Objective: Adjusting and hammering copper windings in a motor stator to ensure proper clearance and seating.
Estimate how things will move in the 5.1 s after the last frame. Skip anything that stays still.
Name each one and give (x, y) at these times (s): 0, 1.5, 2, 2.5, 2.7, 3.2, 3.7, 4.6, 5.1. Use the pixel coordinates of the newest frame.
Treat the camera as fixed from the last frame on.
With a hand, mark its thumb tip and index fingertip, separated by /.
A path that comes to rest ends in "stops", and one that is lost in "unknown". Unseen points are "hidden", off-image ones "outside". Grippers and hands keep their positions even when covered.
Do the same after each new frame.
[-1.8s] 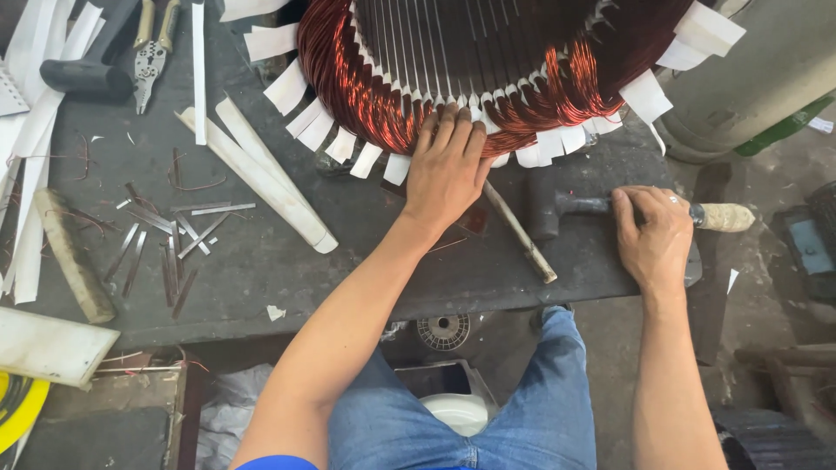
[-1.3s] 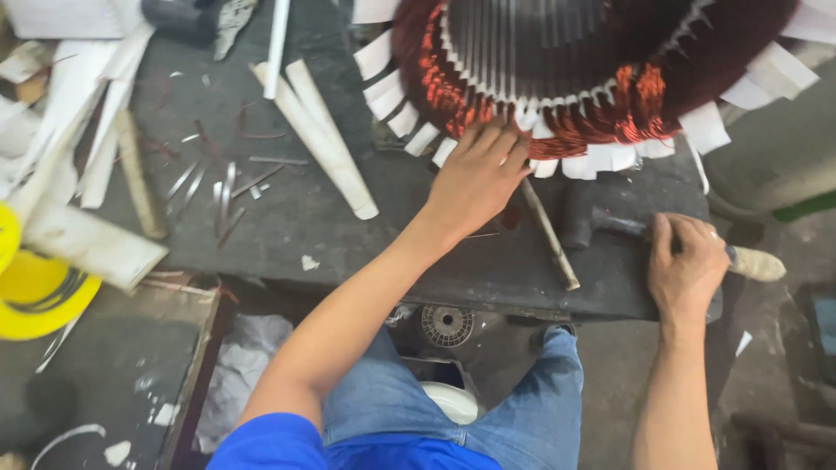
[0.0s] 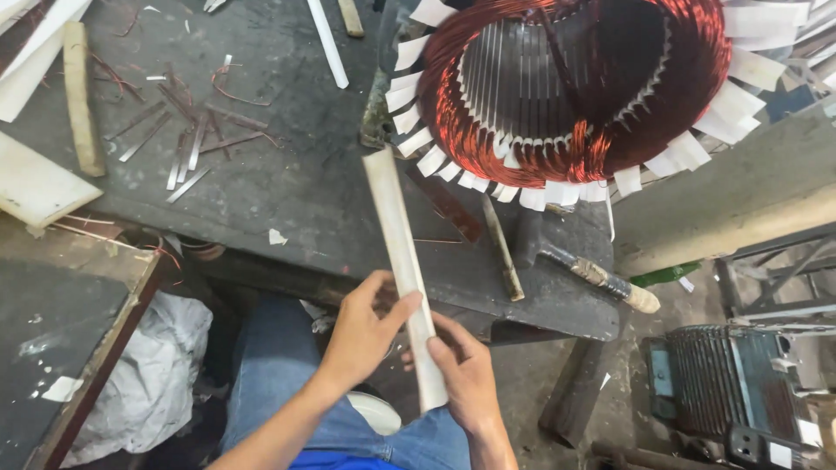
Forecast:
white insulating guide strip with pointed tip: (405, 277) (290, 154) (294, 155) (305, 157) (305, 159) (306, 167) (293, 161) (442, 265) (398, 202)
white insulating guide strip: (410, 285) (525, 177) (511, 171) (513, 121) (514, 97) (516, 96) (513, 73) (511, 81) (511, 81)
left hand: (416, 295)/(414, 291) (317, 167)/(313, 157) (318, 166)/(316, 156) (323, 168)/(321, 158) (324, 168)/(322, 159) (327, 174)/(325, 163) (327, 171)/(323, 164) (468, 263)/(451, 254) (483, 134)/(493, 120)
right hand: (429, 340)/(420, 313) (519, 249)/(528, 213) (499, 238)/(510, 208) (502, 167)/(505, 152) (508, 147)/(507, 132) (506, 142)/(498, 122) (520, 128)/(503, 57) (443, 328)/(464, 284) (432, 258)/(448, 227)

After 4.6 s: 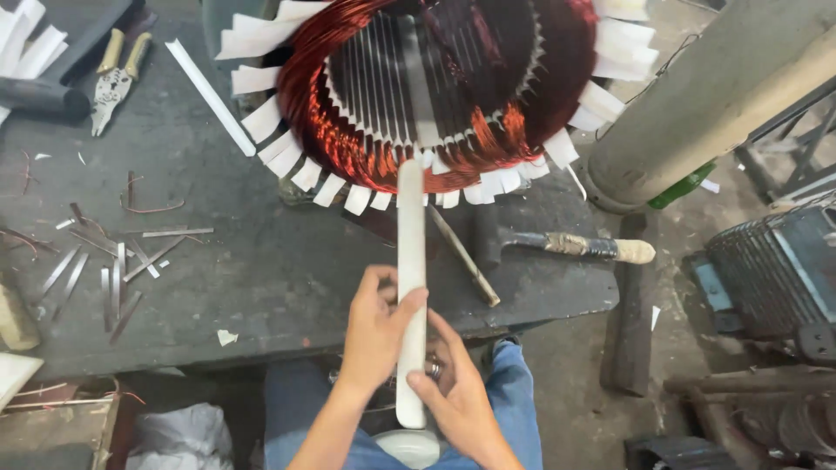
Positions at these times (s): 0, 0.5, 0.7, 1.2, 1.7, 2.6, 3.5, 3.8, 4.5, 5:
white insulating guide strip with pointed tip: (411, 290) (379, 243) (377, 246) (393, 221) (415, 214) (422, 163) (407, 56) (403, 47) (388, 109) (387, 85)
left hand: (422, 291)/(403, 286) (402, 145)/(408, 127) (406, 150)/(409, 129) (406, 133)/(417, 136) (396, 119)/(409, 104) (423, 115)/(442, 88) (411, 92)/(413, 94) (421, 76)/(418, 70) (395, 37)/(391, 15) (395, 62)/(392, 51)
right hand: (411, 373)/(428, 312) (372, 310)/(383, 267) (360, 318)/(370, 275) (394, 301)/(398, 259) (454, 267)/(438, 238) (432, 241)/(434, 222) (431, 185)/(417, 157) (419, 164)/(414, 133) (431, 162)/(422, 126) (427, 157)/(415, 128)

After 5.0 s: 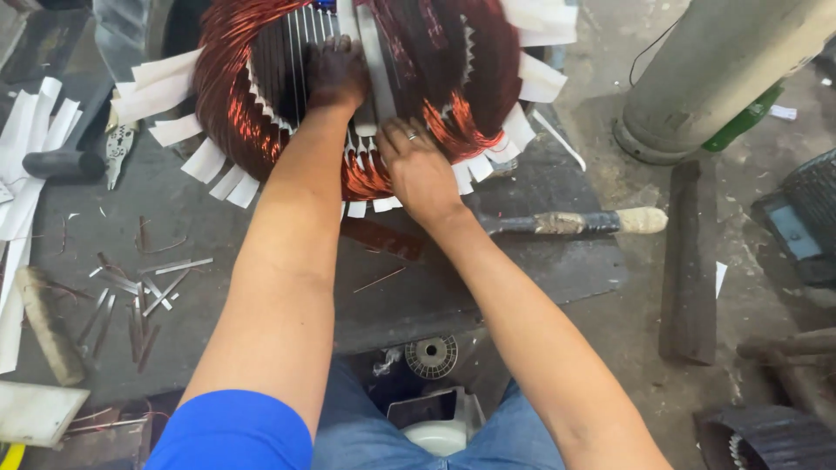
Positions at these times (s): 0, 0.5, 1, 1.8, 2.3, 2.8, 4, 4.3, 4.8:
white insulating guide strip with pointed tip: (361, 85) (365, 86) (365, 89) (379, 142) (386, 147) (379, 136) (288, 118) stops
left hand: (362, 60)/(360, 49) (356, 32)/(354, 14) (358, 36)/(358, 28) (382, 50)/(383, 56) (407, 37)/(393, 44) (385, 51)/(391, 47) (432, 140)/(452, 125) (440, 160)/(449, 131) (468, 174)/(458, 171)
right hand: (394, 155)/(378, 128) (394, 154)/(383, 126) (400, 157)/(385, 122) (403, 150)/(386, 122) (402, 157)/(383, 133) (380, 163)/(376, 135) (504, 198)/(497, 179) (485, 173)/(483, 155) (480, 167)/(483, 163)

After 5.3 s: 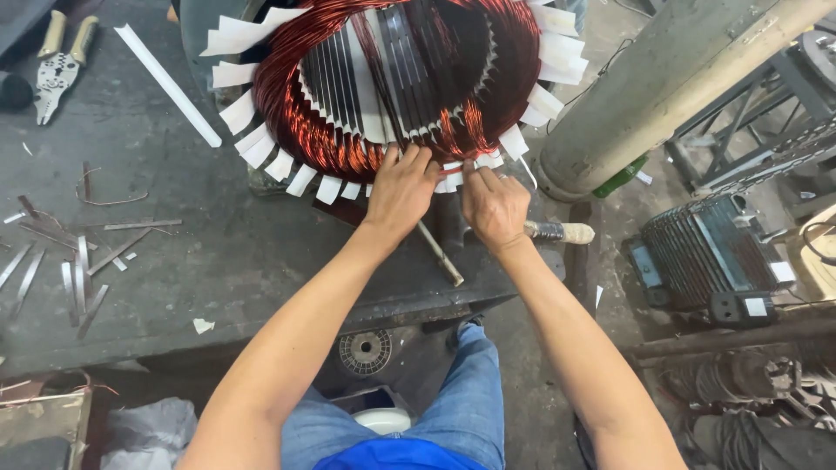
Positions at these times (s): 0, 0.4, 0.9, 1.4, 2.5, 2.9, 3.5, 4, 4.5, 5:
left hand: (444, 178)/(428, 171) (453, 172)/(429, 167) (432, 172)/(412, 168) (415, 170)/(414, 160) (393, 172)/(394, 165) (394, 176)/(397, 163) (393, 182)/(405, 160) (399, 173)/(405, 160) stops
right hand: (469, 173)/(467, 171) (459, 200)/(460, 166) (445, 198)/(446, 163) (436, 190)/(431, 166) (402, 177)/(400, 161) (405, 186)/(403, 162) (394, 188)/(397, 159) (395, 183)/(395, 156) stops

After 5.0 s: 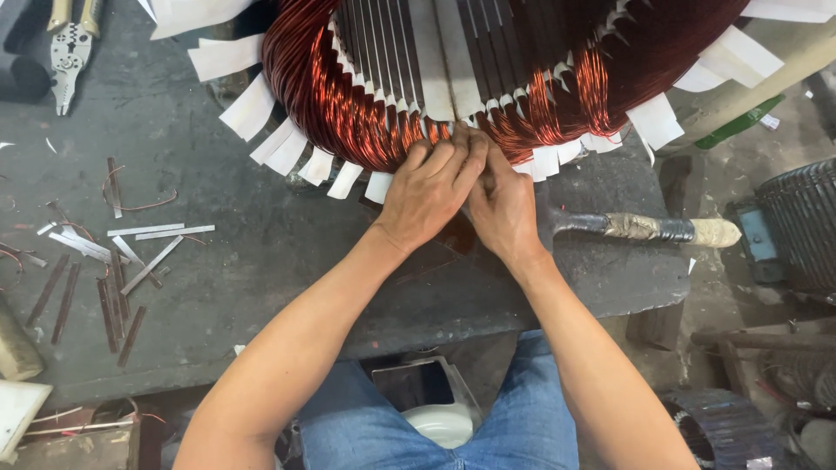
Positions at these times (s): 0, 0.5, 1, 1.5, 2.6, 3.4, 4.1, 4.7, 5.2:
left hand: (465, 158)/(477, 140) (475, 164)/(477, 150) (469, 158)/(475, 139) (467, 158)/(473, 143) (459, 168)/(472, 145) (460, 167)/(471, 143) (465, 171)/(476, 141) (470, 163)/(476, 153) (467, 159)/(501, 127)
right hand: (468, 173)/(470, 132) (473, 173)/(467, 134) (468, 183)/(473, 141) (460, 184)/(470, 133) (524, 139)/(525, 117) (535, 167)/(525, 136) (502, 164)/(510, 142) (483, 147)/(487, 145) (493, 190)/(497, 144)

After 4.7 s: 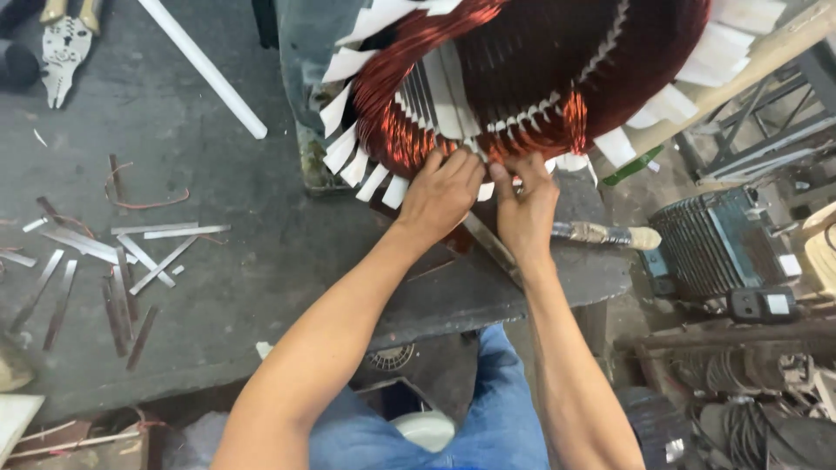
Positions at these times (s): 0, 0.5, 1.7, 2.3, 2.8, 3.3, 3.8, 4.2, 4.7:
left hand: (471, 180)/(478, 171) (474, 175)/(508, 150) (468, 176)/(472, 170) (472, 179)/(475, 162) (472, 177)/(479, 160) (474, 175)/(484, 156) (463, 174)/(473, 156) (461, 175)/(471, 153) (465, 179)/(479, 158)
right hand: (492, 165)/(493, 164) (496, 201)/(501, 163) (503, 173)/(498, 187) (496, 183)/(498, 165) (488, 184)/(492, 172) (483, 172)/(489, 155) (475, 160)/(481, 149) (477, 160)/(480, 151) (486, 170)/(484, 174)

